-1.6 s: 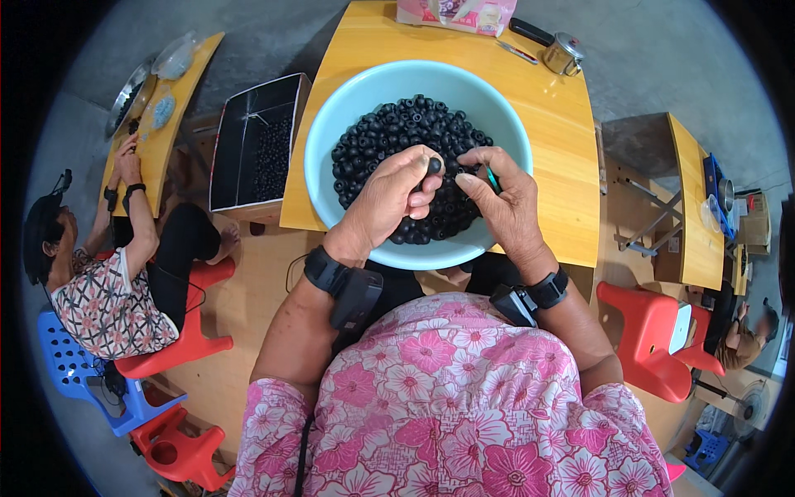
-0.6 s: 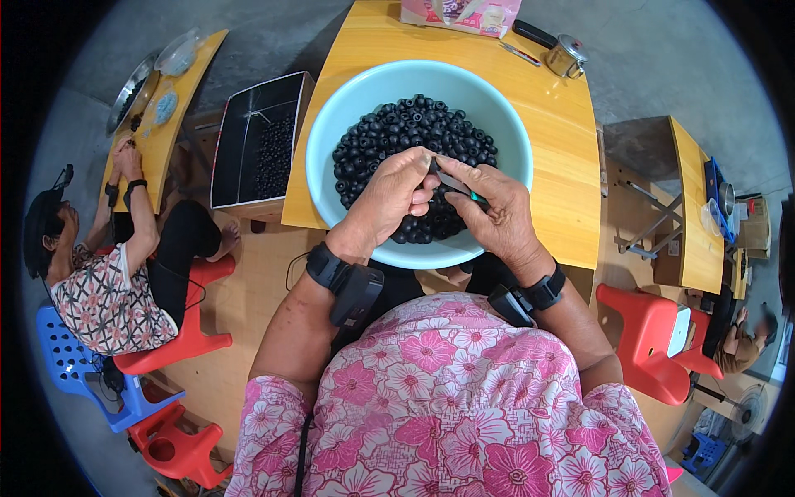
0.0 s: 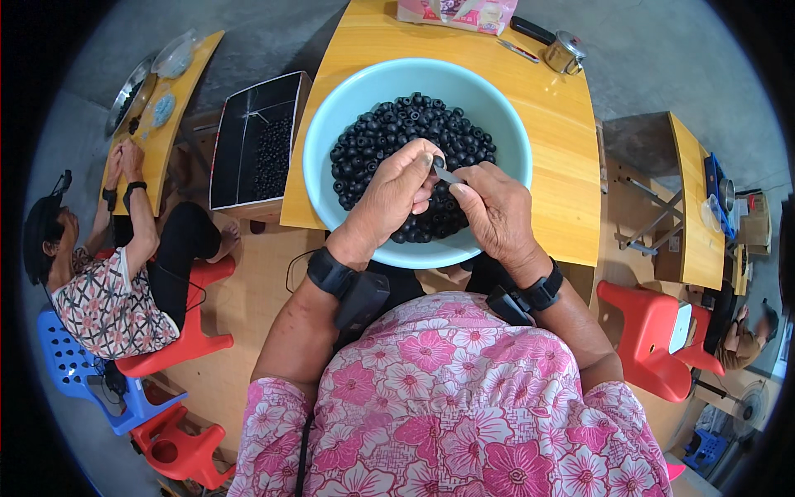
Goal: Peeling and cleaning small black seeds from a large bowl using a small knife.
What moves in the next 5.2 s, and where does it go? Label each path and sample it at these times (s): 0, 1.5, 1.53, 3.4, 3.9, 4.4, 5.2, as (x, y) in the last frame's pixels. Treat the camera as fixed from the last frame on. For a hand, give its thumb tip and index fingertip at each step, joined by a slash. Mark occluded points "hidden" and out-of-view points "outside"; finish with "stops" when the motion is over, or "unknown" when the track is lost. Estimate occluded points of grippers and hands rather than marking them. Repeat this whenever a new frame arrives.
small green-handled knife: (460, 184) (465, 163) (468, 162) hidden (483, 173) (477, 185) (484, 178)
small black seed: (439, 163) (410, 156) (411, 157) hidden hidden hidden hidden
left hand: (430, 153)/(442, 169) (406, 137)/(426, 147) (410, 140)/(429, 147) (410, 190)/(414, 179) (436, 170)/(439, 157) (443, 183)/(444, 169) (435, 164)/(444, 167)
right hand: (452, 191)/(454, 182) (466, 172)/(466, 170) (467, 171)/(466, 170) unknown

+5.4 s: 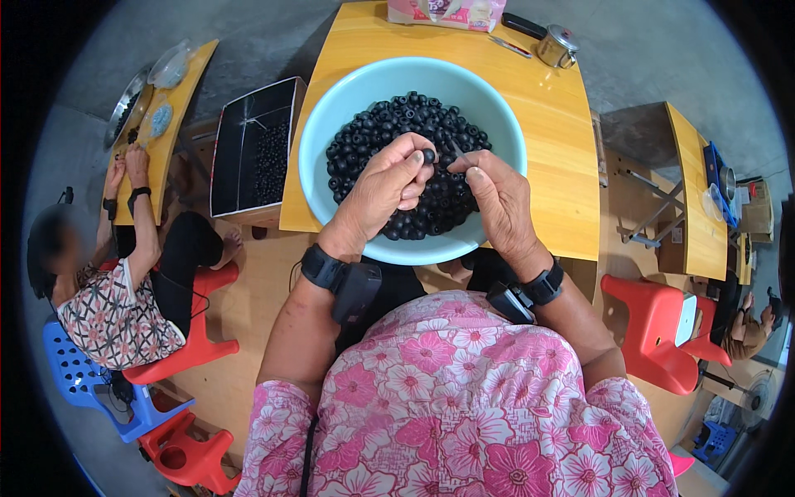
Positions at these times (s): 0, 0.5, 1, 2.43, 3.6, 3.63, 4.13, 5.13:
small green-handled knife: (466, 160) (452, 180) (454, 182) (454, 182) (469, 185) (469, 185) (467, 189) (480, 182)
small black seed: (427, 157) (426, 161) (428, 163) (430, 165) (435, 166) (435, 167) (431, 164) (446, 176)
left hand: (423, 153)/(435, 158) (419, 150)/(433, 166) (421, 153)/(435, 170) (422, 152)/(437, 173) (430, 155)/(441, 168) (430, 155)/(442, 168) (427, 151)/(441, 167) (441, 158)/(452, 178)
right hand: (465, 174)/(459, 168) (443, 185)/(449, 181) (444, 188)/(450, 183) (448, 187)/(453, 183) (447, 194)/(442, 156) (446, 194)/(441, 156) (446, 196)/(443, 160) (451, 189)/(451, 165)

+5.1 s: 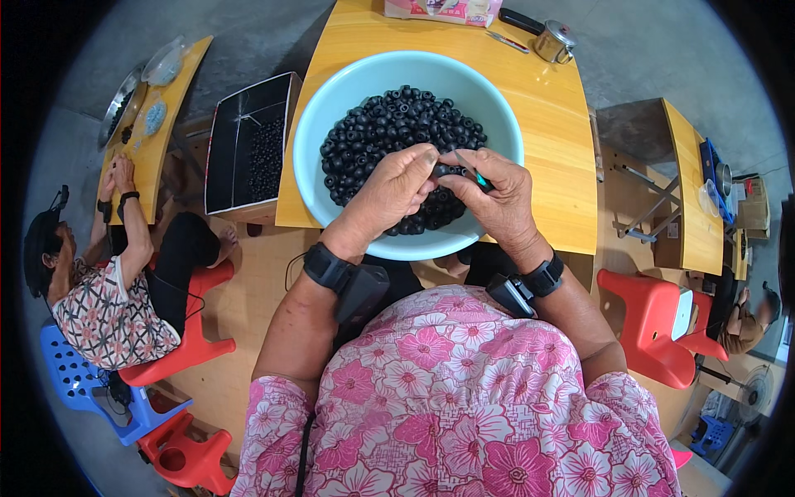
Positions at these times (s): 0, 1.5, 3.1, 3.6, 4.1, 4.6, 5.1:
small green-handled knife: (476, 175) (463, 161) hidden (453, 175) (453, 160) (451, 170) (451, 170)
small black seed: (441, 169) (436, 160) (434, 161) (430, 160) stops
left hand: (436, 150)/(447, 171) (428, 145)/(435, 171) (425, 144)/(435, 176) (423, 144)/(434, 173) (419, 141)/(426, 172) (418, 139)/(433, 164) (420, 140)/(435, 167)

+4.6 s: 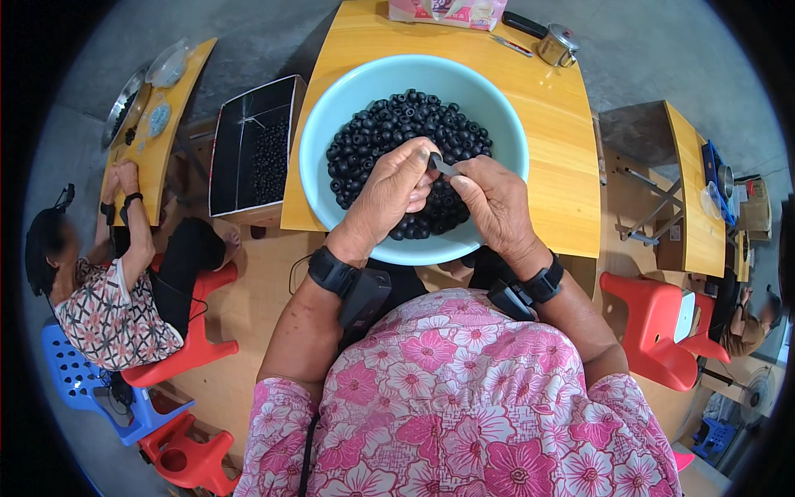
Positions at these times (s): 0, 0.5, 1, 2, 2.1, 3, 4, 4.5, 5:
small green-handled knife: (457, 175) (457, 175) (460, 162) (478, 185) (478, 185) (495, 171) (483, 175) stops
small black seed: hidden hidden hidden hidden hidden hidden hidden (425, 176) (442, 160)
left hand: (425, 144)/(440, 170) (426, 146)/(441, 173) (429, 148)/(439, 175) (432, 149)/(444, 174) (433, 149)/(444, 174) (426, 163)/(428, 173) (424, 183)/(424, 168) (420, 183)/(418, 168) (432, 161)/(438, 150)
right hand: (453, 180)/(455, 176) (450, 180)/(455, 177) (460, 167)/(462, 167) (453, 189)/(450, 157) (453, 189)/(450, 157) (461, 178)/(464, 147) (452, 180)/(453, 153) stops

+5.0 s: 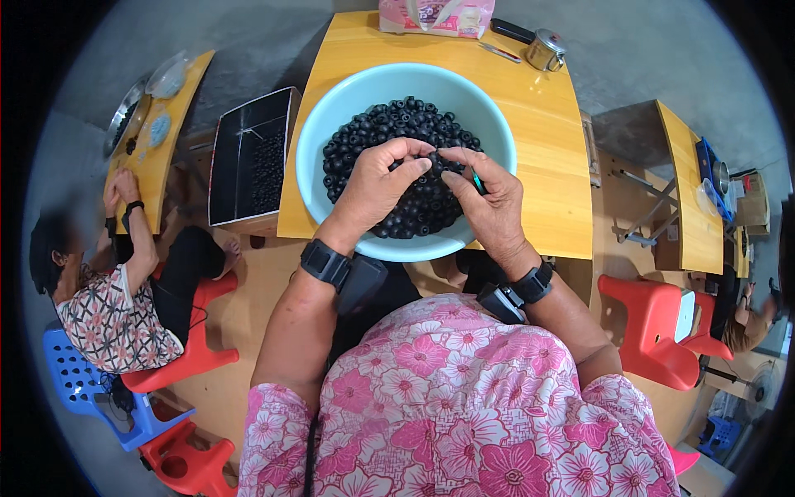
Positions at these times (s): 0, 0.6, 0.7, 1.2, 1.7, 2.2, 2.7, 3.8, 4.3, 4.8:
small green-handled knife: (475, 176) (471, 172) (472, 172) (474, 172) (477, 161) (476, 162) (472, 163) (471, 166) stops
small black seed: hidden hidden hidden hidden hidden hidden hidden (445, 223) (438, 170) (435, 166)
left hand: (426, 163)/(432, 153) (429, 162)/(436, 164) (428, 162)/(436, 164) (433, 163)/(438, 162) (437, 167)/(446, 175) (426, 211)/(428, 203) (407, 230)/(415, 215) (431, 225)/(436, 217) (428, 183)/(425, 168) (423, 179)/(422, 166)
right hand: (448, 179)/(446, 154) (445, 179)/(443, 160) (446, 178)/(444, 159) (448, 175)/(443, 157) (455, 161)/(451, 158) (455, 163)/(450, 156) (450, 164)/(445, 159) (450, 164)/(445, 158) (450, 171)/(445, 155) (440, 176)/(437, 157)

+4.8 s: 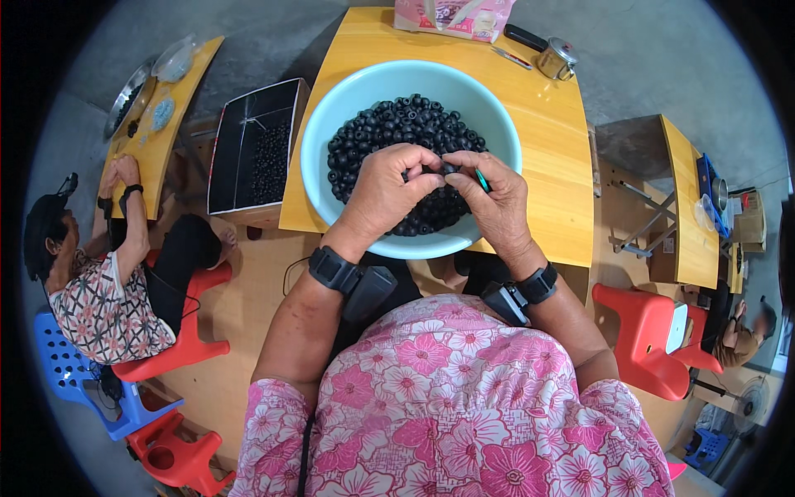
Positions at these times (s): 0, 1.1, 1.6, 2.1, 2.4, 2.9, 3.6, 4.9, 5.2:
small green-handled knife: (479, 175) (479, 177) (459, 171) (450, 178) (451, 178) (452, 176) (457, 154) (468, 184) (468, 181)
small black seed: (447, 170) (448, 171) (433, 158) (431, 159) (433, 160) (432, 159) (433, 163) (433, 160) (439, 164)
left hand: (434, 182)/(433, 169) (443, 175)/(451, 172) (428, 157)/(437, 161) (427, 155)/(436, 163) (429, 162)/(437, 165) (429, 158)/(438, 162) (429, 162)/(437, 166) (427, 157)/(437, 159) (433, 161)/(441, 164)
right hand: (452, 181)/(450, 161) (451, 182)/(448, 161) (459, 178)/(452, 176) (445, 186)/(444, 176) (446, 184)/(445, 176) (446, 182)/(445, 176) (461, 162)/(457, 170) (447, 188)/(442, 157) (445, 182)/(443, 152)

